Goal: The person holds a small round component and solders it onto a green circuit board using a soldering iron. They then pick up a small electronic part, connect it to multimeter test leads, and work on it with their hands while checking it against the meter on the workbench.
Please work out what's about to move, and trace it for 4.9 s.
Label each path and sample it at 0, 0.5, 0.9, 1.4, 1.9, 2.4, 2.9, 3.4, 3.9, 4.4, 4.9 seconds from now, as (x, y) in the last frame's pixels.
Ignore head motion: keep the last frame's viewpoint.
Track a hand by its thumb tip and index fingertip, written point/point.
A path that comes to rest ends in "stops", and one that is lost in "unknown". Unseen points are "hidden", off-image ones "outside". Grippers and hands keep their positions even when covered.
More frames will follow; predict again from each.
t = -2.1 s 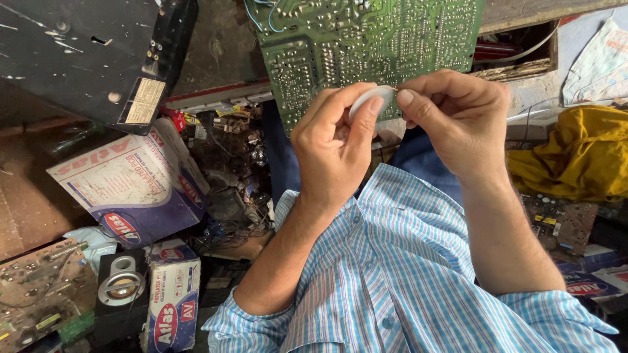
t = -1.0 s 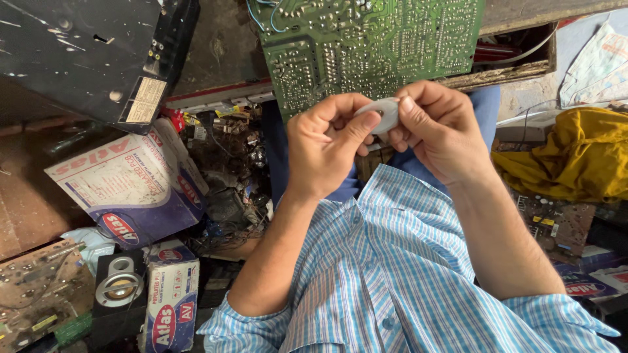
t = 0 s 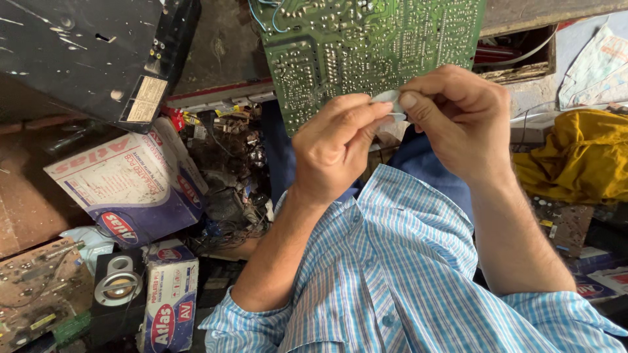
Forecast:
small round white spool: (385, 103) (374, 98) (379, 106) (371, 113) (352, 101) (354, 117) (333, 111) (340, 114) (403, 110) (398, 108) (343, 130)
round metal flux tin: hidden hidden hidden hidden hidden hidden hidden outside (463, 81) (443, 91) (493, 23)
left hand: (385, 117)/(384, 102) (369, 108)/(360, 104) (387, 119)/(372, 83) (378, 107)/(370, 92) (366, 110)/(352, 73) (376, 116)/(360, 99) (359, 105)/(338, 92) (371, 99)/(352, 95) (431, 93)/(423, 94) (423, 91)/(411, 99) (372, 121)/(369, 127)
right hand: (404, 97)/(404, 95) (393, 114)/(399, 114) (397, 111)/(399, 104) (391, 111)/(394, 102) (400, 113)/(404, 79) (395, 109)/(395, 109) unknown

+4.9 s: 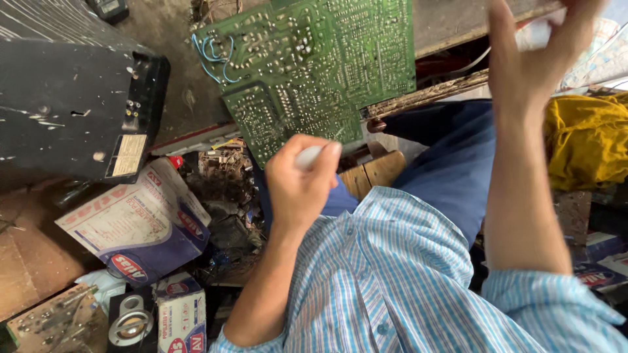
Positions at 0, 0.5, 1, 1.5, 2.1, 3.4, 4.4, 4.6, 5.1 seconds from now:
small round white spool: (309, 157) (251, 197) (261, 191) (298, 131) (302, 109) (310, 92) (322, 87) stops
round metal flux tin: (430, 40) outside stops
yellow-handled soldering iron: hidden hidden hidden (489, 123) (471, 59) (446, 109) (422, 115) (417, 113) (414, 110)
left hand: (334, 145)/(333, 150) (265, 189)/(270, 188) (270, 190)/(273, 173) (305, 133)/(297, 115) (310, 110)/(299, 93) (311, 84)/(309, 74) (316, 71)/(311, 85) stops
right hand: (504, 29)/(547, 20) (341, 103)/(345, 96) (347, 90)/(344, 95) (481, 148)/(469, 135) (484, 136)/(496, 91) (458, 127)/(473, 111) (432, 127)/(446, 114) (429, 124)/(443, 111) (425, 119)/(437, 108)

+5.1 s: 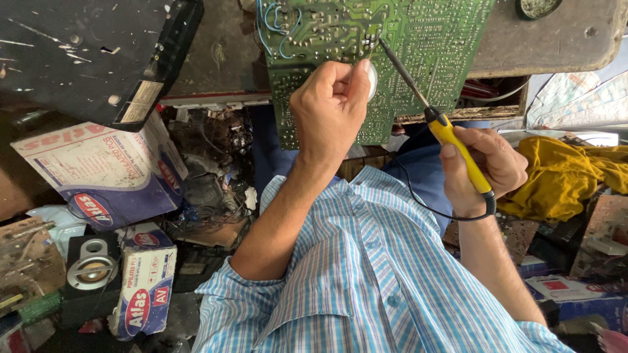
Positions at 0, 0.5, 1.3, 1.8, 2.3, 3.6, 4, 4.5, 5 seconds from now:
small round white spool: (367, 81) (368, 81) (370, 81) (369, 83) (368, 83) (372, 77) (374, 75) stops
yellow-handled soldering iron: (441, 127) (443, 127) (465, 109) (457, 114) (476, 122) (463, 116) (457, 114) (478, 105) (470, 107)
right hand: (449, 139)/(461, 132) (453, 143)/(466, 134) (487, 119)/(484, 112) (480, 127)/(476, 120) (497, 139)/(497, 133) (484, 136)/(488, 126) (479, 132)/(480, 124) (504, 119)/(499, 119) (495, 118)/(492, 117)

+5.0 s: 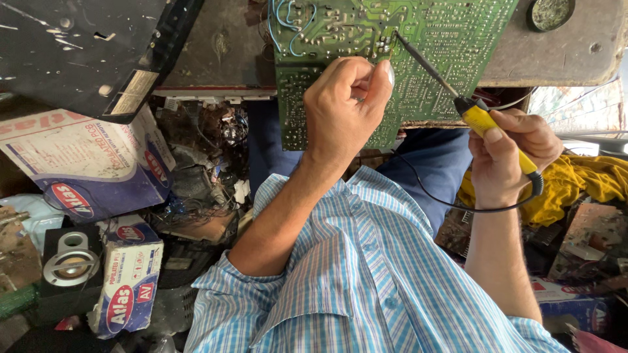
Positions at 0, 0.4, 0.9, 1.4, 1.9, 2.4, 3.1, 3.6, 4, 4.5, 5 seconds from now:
small round white spool: (387, 76) (386, 76) (384, 81) (380, 89) (384, 81) (384, 80) (387, 78) (385, 84) (388, 87) (385, 80) (385, 80)
yellow-handled soldering iron: (474, 115) (476, 109) (470, 114) (470, 115) (480, 117) (468, 110) (477, 109) (480, 112) (499, 124) (475, 122) (467, 120)
right hand: (498, 127)/(495, 126) (505, 119)/(501, 124) (496, 127)/(489, 129) (499, 127)/(494, 129) (505, 134)/(500, 134) (493, 126)/(491, 123) (503, 120)/(496, 120) (507, 125)/(501, 127) (521, 138)/(519, 139) (497, 140)/(497, 135) (488, 133)/(488, 131)

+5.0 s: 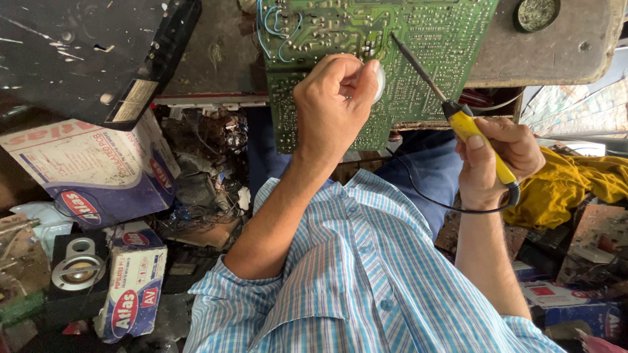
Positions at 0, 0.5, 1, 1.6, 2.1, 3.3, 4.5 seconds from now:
small round white spool: (375, 83) (376, 80) (374, 85) (370, 89) (371, 89) (345, 79) (347, 78)
yellow-handled soldering iron: (459, 121) (462, 119) (461, 127) (454, 137) (451, 134) (459, 154) (419, 147)
left hand: (374, 63)/(363, 74) (375, 62)/(364, 71) (374, 68)/(365, 74) (369, 71)/(362, 78) (370, 72)/(364, 79) (351, 61)/(330, 69) (351, 60)/(330, 70)
right hand: (479, 134)/(481, 131) (484, 132)/(480, 128) (483, 143)/(481, 144) (474, 153)/(477, 148) (468, 148)/(471, 143) (473, 174)/(481, 169) (426, 160)/(440, 159)

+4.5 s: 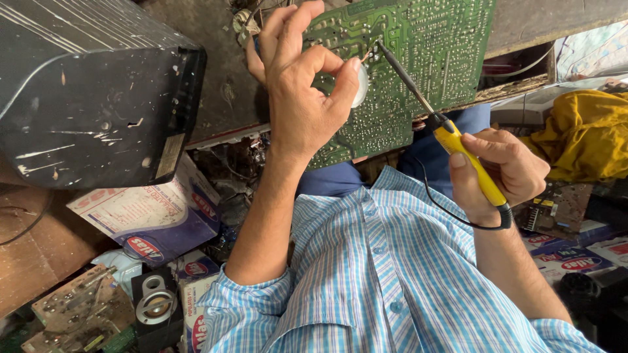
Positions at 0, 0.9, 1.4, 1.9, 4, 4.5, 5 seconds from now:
yellow-handled soldering iron: (446, 133) (429, 136) (472, 147) (440, 157) (550, 153) (462, 138) (458, 133)
left hand: (356, 66)/(338, 81) (358, 69)/(340, 80) (356, 76)/(338, 84) (357, 79)/(338, 85) unknown
right hand: (457, 146)/(472, 141) (435, 149)/(442, 153) (485, 159)/(494, 156) (446, 168)/(460, 164) (566, 178)/(580, 163) (466, 152)/(481, 143) (463, 146)/(476, 139)

